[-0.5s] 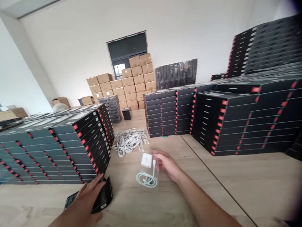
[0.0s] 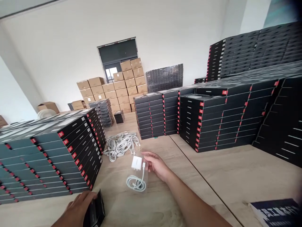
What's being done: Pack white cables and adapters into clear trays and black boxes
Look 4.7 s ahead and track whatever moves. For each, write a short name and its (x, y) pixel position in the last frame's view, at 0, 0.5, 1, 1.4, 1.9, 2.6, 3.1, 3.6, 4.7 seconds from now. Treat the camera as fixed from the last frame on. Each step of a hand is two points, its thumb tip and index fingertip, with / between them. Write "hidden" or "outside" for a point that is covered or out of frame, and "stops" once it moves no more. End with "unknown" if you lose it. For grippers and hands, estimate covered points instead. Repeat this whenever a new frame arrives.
clear tray with white adapter and cable: (137, 173) (132, 174) (128, 177) (127, 179) (140, 163) (135, 145) (128, 155) (136, 153) (126, 166)
black window box: (92, 211) (92, 202) (92, 202) (92, 202) (92, 202) (116, 167) (114, 165) stops
left hand: outside/(98, 195) (120, 170)/(118, 157) (127, 167)/(124, 155) (127, 170)/(126, 157) (122, 174)/(118, 161) (122, 173)/(118, 149) (123, 173)/(121, 148) (133, 177)/(119, 147) (120, 160)/(122, 154)
right hand: (144, 157)/(142, 154) (140, 154)/(136, 150) (136, 160)/(131, 147) (133, 163)/(130, 149) (148, 147)/(147, 146) (148, 145)/(150, 138) (143, 147)/(140, 141) (138, 152)/(137, 148) (134, 154)/(134, 155)

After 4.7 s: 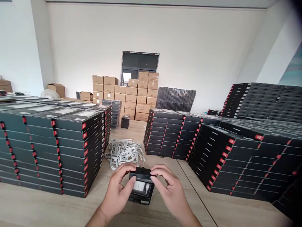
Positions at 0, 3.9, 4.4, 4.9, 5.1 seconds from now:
black window box: (223, 133) (223, 133) (236, 133) (131, 182) (131, 179)
right hand: (152, 175)/(151, 175) (138, 199)/(136, 191) (232, 143)/(233, 132) (137, 201)/(129, 189) (135, 190)/(133, 169)

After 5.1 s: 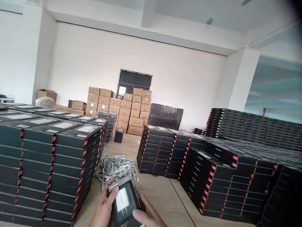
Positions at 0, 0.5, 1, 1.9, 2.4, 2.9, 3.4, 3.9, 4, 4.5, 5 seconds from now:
black window box: (125, 203) (126, 203) (122, 224) (100, 219) (94, 222) stops
clear tray with white adapter: (123, 201) hidden hidden (156, 201) outside stops
coiled white cable: hidden hidden hidden hidden hidden (124, 169) (124, 196) (138, 206) (138, 205) (138, 208) (135, 209)
left hand: (117, 185)/(113, 177) (129, 212)/(124, 179) outside/(142, 200) (120, 213)/(123, 189) outside/(146, 226) (129, 200)/(132, 192) (126, 191)/(130, 191) (140, 212)/(140, 215) (140, 210)/(141, 214) (136, 218)/(135, 214) (132, 204)/(132, 217)
right hand: (131, 216)/(127, 190) (140, 213)/(131, 198) (142, 224)/(135, 209) (161, 191)/(160, 195) (138, 178)/(135, 178) (133, 164)/(131, 166) (133, 201)/(132, 201) (148, 193)/(143, 196) (150, 191)/(146, 197) (147, 193)/(143, 196) (148, 197)/(143, 199)

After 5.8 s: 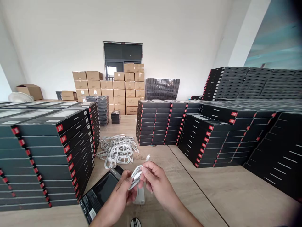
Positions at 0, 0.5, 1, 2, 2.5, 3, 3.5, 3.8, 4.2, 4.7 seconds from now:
coiled white cable: (136, 176) (135, 177) (137, 176) (132, 181) (134, 181) (133, 191) (129, 189) (130, 190) (131, 192) (138, 188)
right hand: (141, 165)/(142, 175) (137, 171)/(137, 175) (143, 164)/(143, 168) (137, 170)/(139, 176) (144, 183)/(142, 188) (142, 184)/(139, 188) (140, 179)/(139, 189) (142, 181)/(138, 187) (135, 183)/(129, 186) (136, 171)/(135, 160)

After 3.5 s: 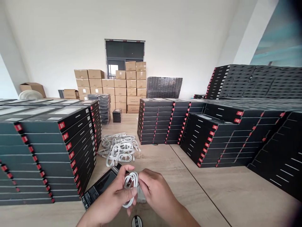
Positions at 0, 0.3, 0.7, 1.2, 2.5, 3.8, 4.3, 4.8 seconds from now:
clear tray with white adapter: (139, 207) (139, 207) (139, 207) (139, 207) (148, 187) (131, 164) (127, 170) (134, 174)
coiled white cable: (131, 187) (131, 189) (132, 191) (140, 187) (164, 168) (137, 175) (132, 182) (138, 186)
left hand: (137, 187)/(135, 170) (138, 188)/(135, 169) (140, 191)/(138, 171) (149, 196)/(139, 163) (140, 189)/(138, 190) (134, 170)/(130, 168) (130, 175)/(128, 157) (139, 178)/(134, 159)
right hand: (141, 178)/(140, 188) (143, 180)/(140, 186) (137, 182)/(130, 185) (138, 170)/(136, 159) (167, 152)/(165, 153) (141, 168)/(138, 160) (138, 174)/(134, 164) (141, 166)/(141, 162)

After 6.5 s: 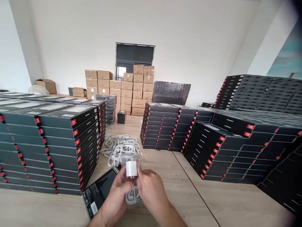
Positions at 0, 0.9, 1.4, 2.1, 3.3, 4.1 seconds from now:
black window box: (100, 192) (100, 192) (100, 192) (113, 191) (126, 183) (143, 188)
clear tray with white adapter: (132, 178) (129, 175) (126, 174) (147, 167) (146, 174) (142, 171)
coiled white cable: (133, 195) (131, 187) (128, 187) (141, 172) (138, 182) hidden
left hand: (136, 184)/(136, 165) (129, 180)/(128, 160) (125, 180)/(128, 160) (124, 176)/(121, 162) (133, 196)/(135, 159) (142, 179)/(131, 148)
right hand: (142, 176)/(136, 166) (141, 174)/(134, 159) (140, 170)/(137, 157) (161, 161)/(161, 160) (148, 181)/(144, 172) (158, 163)/(150, 164)

